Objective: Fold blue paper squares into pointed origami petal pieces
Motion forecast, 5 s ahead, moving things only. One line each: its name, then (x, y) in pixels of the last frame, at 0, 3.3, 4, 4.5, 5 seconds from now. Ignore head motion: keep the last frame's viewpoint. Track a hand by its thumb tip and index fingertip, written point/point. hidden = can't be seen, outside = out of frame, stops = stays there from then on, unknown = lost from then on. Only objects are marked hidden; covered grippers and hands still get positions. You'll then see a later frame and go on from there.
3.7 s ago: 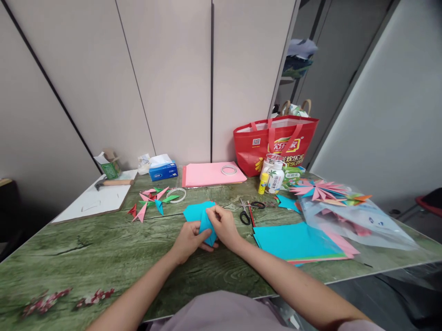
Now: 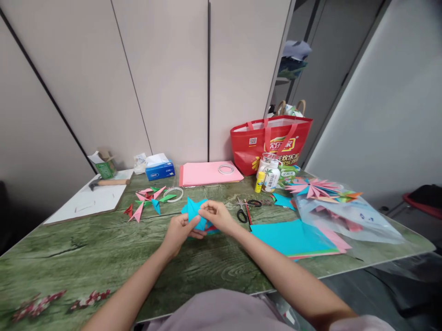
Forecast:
folded blue origami paper: (195, 213) (193, 222) (194, 225) stops
left hand: (202, 219)/(202, 224) (195, 214)/(191, 204) (196, 216)/(195, 207) (199, 217)/(197, 207) (199, 219)/(198, 215)

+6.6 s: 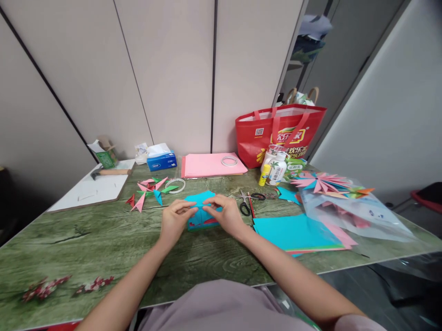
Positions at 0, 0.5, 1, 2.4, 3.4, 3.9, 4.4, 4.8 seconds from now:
left hand: (198, 210)/(197, 205) (201, 211)/(198, 209) (200, 210)/(198, 211) (199, 211)/(197, 210) (201, 211)/(201, 207) (201, 213)/(202, 211) (202, 213)/(203, 214) (202, 214)/(200, 208)
right hand: (205, 208)/(204, 205) (203, 211)/(200, 206) (204, 210)/(202, 210) (206, 210)/(203, 209) (207, 211)/(204, 204) (204, 213)/(204, 209) (204, 214)/(206, 215) (206, 208)/(206, 207)

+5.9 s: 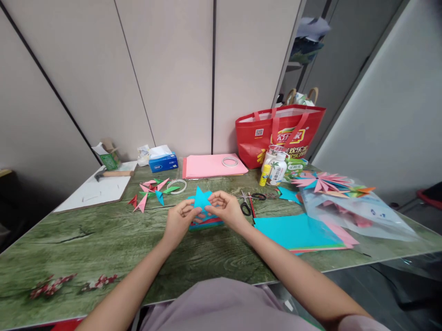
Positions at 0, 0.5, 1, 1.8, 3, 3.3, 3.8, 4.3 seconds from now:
folded blue origami paper: (201, 200) (199, 202) (201, 202) (202, 203) (198, 207) (197, 207) (198, 211) (198, 215)
left hand: (202, 208)/(199, 203) (203, 211)/(194, 204) (202, 210)/(197, 212) (203, 211)/(197, 204) (200, 207)/(199, 208) (201, 210)/(201, 204) (199, 213)/(198, 210) (201, 218)/(201, 216)
right hand: (206, 210)/(210, 201) (205, 210)/(207, 204) (205, 211)/(205, 205) (204, 213)/(205, 207) (204, 213)/(206, 208) (206, 211)/(208, 209) (206, 204)/(205, 214) (204, 215)/(209, 224)

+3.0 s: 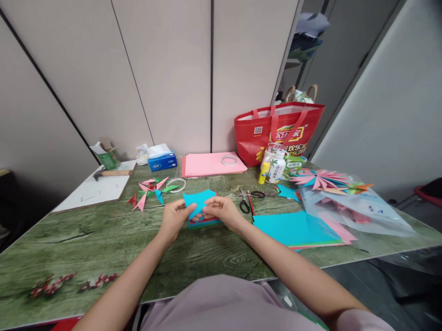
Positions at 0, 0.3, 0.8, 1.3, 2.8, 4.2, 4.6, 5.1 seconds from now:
left hand: (199, 206)/(198, 207) (201, 208)/(200, 202) (198, 211)/(197, 208) (200, 216)/(200, 214) (202, 208)/(198, 207) (201, 206)/(200, 215) (205, 211)/(202, 217) (202, 207)/(201, 214)
right hand: (203, 211)/(205, 206) (205, 209)/(207, 207) (206, 202)/(205, 213) (203, 213)/(208, 222) (202, 208)/(205, 208) (205, 207)/(211, 207) (204, 207)/(210, 207) (203, 210)/(207, 209)

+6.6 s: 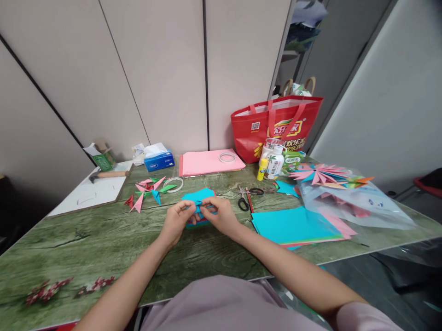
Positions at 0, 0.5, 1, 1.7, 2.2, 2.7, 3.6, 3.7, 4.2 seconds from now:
left hand: (199, 208)/(197, 210) (198, 207)/(197, 210) (200, 208)/(199, 214) (199, 209)/(196, 212) (201, 212)/(199, 207) (201, 210)/(199, 209) (205, 214)/(207, 222) (205, 214)/(207, 222) (205, 214)/(203, 225)
right hand: (201, 209)/(199, 209) (200, 207)/(200, 203) (204, 203)/(203, 203) (206, 199)/(201, 197) (205, 203)/(205, 197) (206, 203)/(206, 199) (202, 208)/(202, 206) stops

